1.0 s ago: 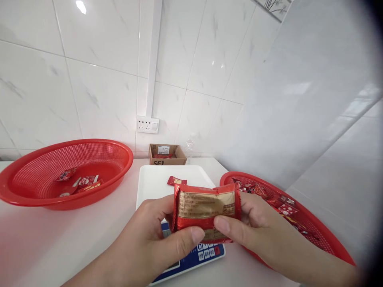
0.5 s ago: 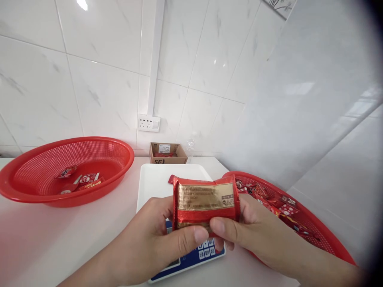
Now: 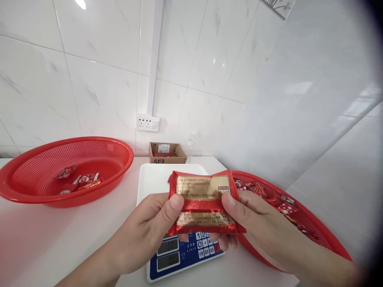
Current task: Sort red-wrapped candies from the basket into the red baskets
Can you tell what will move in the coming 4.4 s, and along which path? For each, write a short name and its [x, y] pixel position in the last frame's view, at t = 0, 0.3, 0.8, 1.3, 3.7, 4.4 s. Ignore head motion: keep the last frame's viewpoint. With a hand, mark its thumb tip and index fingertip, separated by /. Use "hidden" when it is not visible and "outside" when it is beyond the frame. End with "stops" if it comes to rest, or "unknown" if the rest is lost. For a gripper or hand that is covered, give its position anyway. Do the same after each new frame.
red and gold biscuit packet: [203, 203] [202, 203] [204, 204] [204, 204] [195, 176] [195, 176]
maroon Sweet Sugar candy: hidden hidden hidden hidden [248, 190] [183, 179]
small bright red candy with yellow print: hidden hidden hidden hidden [269, 195] [197, 195]
left hand: [191, 196]/[214, 223] [191, 192]/[212, 219] [190, 189]/[210, 221] [189, 195]/[196, 206] unknown
right hand: [213, 194]/[198, 228] [214, 190]/[195, 225] [214, 192]/[199, 214] [217, 191]/[201, 214] [260, 201]/[249, 186] [195, 170]/[196, 186]

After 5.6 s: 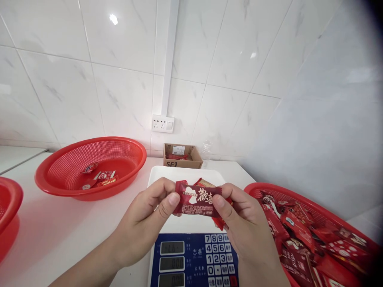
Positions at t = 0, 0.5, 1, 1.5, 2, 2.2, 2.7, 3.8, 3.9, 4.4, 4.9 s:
maroon Sweet Sugar candy: [198, 199] [194, 195] [195, 200] [199, 204] [201, 207] [200, 206] [198, 205] [188, 208] [188, 208] hidden hidden
small bright red candy with yellow print: [220, 222] [224, 213] [229, 215] [229, 236] [235, 238] [232, 236] [226, 219] [209, 189] [210, 189] [198, 203] [191, 210]
left hand: [179, 193]/[178, 206] [187, 203]/[187, 182] [188, 209]/[189, 183] [183, 195]/[172, 221] [183, 197]/[176, 226] [182, 195]/[181, 210] [195, 207]/[196, 196] [180, 201]/[174, 213] [177, 200]/[173, 205] [196, 204]/[193, 218] [191, 201]/[185, 221]
right hand: [212, 191]/[214, 210] [203, 202]/[203, 181] [198, 213]/[201, 188] [213, 196]/[209, 218] [220, 193]/[221, 226] [216, 193]/[219, 222] [197, 205]/[197, 227] [206, 185]/[200, 180] [204, 187]/[199, 180] [200, 204]/[191, 179] [193, 204]/[202, 226]

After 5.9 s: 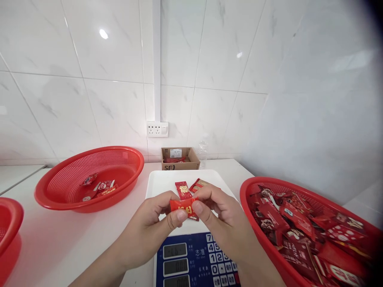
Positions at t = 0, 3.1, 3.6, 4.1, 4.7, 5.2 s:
maroon Sweet Sugar candy: [189, 208] [189, 208] [189, 208] [189, 208] [191, 208] [164, 179]
small bright red candy with yellow print: [184, 208] [210, 206] stops
red plastic basket: [90, 179] [85, 207] [53, 227] outside stops
red plastic basket with white sticker: [6, 227] outside [36, 206] [96, 181] [107, 185] [107, 185]
left hand: [189, 208]/[181, 224] [51, 190]/[46, 187] unknown
right hand: [191, 200]/[194, 213] [220, 190]/[207, 176] [213, 189]/[201, 177] [210, 190]/[200, 178] [201, 191]/[193, 181] [200, 193]/[192, 182]

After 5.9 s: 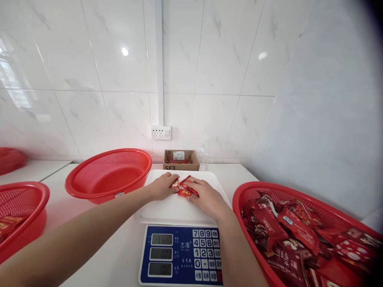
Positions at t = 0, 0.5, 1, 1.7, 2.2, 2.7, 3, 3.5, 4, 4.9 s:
red and gold biscuit packet: [189, 183] [186, 185] [187, 188] [189, 191] [195, 188] [208, 192] [181, 172] [135, 157] [114, 154] [131, 165]
small crimson candy with gold label: [175, 183] [174, 207] [152, 199] [104, 177] stops
small bright red candy with yellow print: [185, 193] [182, 199] [163, 183] hidden hidden hidden hidden hidden hidden hidden
left hand: [179, 187]/[180, 180] [184, 205]/[184, 194] [164, 187]/[162, 183] [180, 200]/[190, 190] [191, 179]/[189, 183] [200, 196]/[195, 196] [180, 183]/[185, 186] [157, 172]/[166, 179] [155, 174]/[163, 177] [165, 182]/[170, 192]
right hand: [188, 196]/[183, 185] [187, 193]/[178, 189] [189, 193]/[181, 187] [186, 188]/[183, 180] [194, 169]/[197, 184] [205, 169]/[206, 185] [214, 176]/[220, 162] [177, 188]/[173, 177] [175, 180]/[182, 171] [175, 176]/[170, 182]

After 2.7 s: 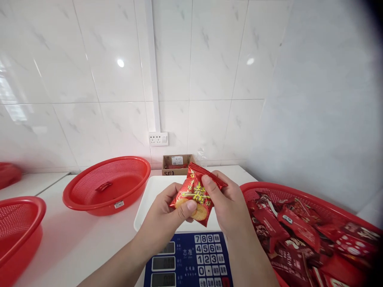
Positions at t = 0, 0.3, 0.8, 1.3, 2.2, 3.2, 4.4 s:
red and gold biscuit packet: [197, 194] [184, 186] [165, 176] [164, 178] [173, 183] [172, 176] [164, 191]
left hand: [198, 199]/[194, 200] [178, 188]/[183, 190] [155, 178]/[164, 185] [153, 180]/[161, 183] [164, 188]/[169, 197] [167, 193]/[170, 204] [152, 178]/[161, 177]
right hand: [201, 172]/[203, 189] [209, 179]/[215, 165] [176, 193]/[171, 182] [173, 185]/[179, 176] [172, 182]/[169, 187] [165, 191]/[169, 207] [159, 201]/[168, 217]

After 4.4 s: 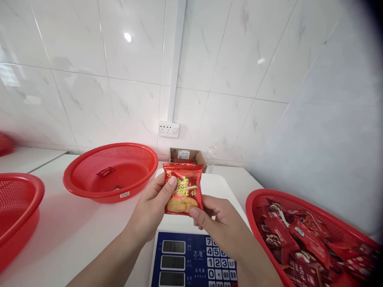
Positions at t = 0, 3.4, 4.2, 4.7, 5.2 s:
red and gold biscuit packet: [183, 189] [122, 179] stops
white and red candy with round emblem: hidden [304, 230] [175, 186] [198, 192] [202, 199]
red candy with cartoon face: hidden hidden [186, 228] [215, 213] [221, 215]
right hand: [187, 203]/[192, 220] [297, 211]/[288, 217] [178, 197]/[174, 211] [216, 179]/[208, 201] [213, 184]/[212, 207]

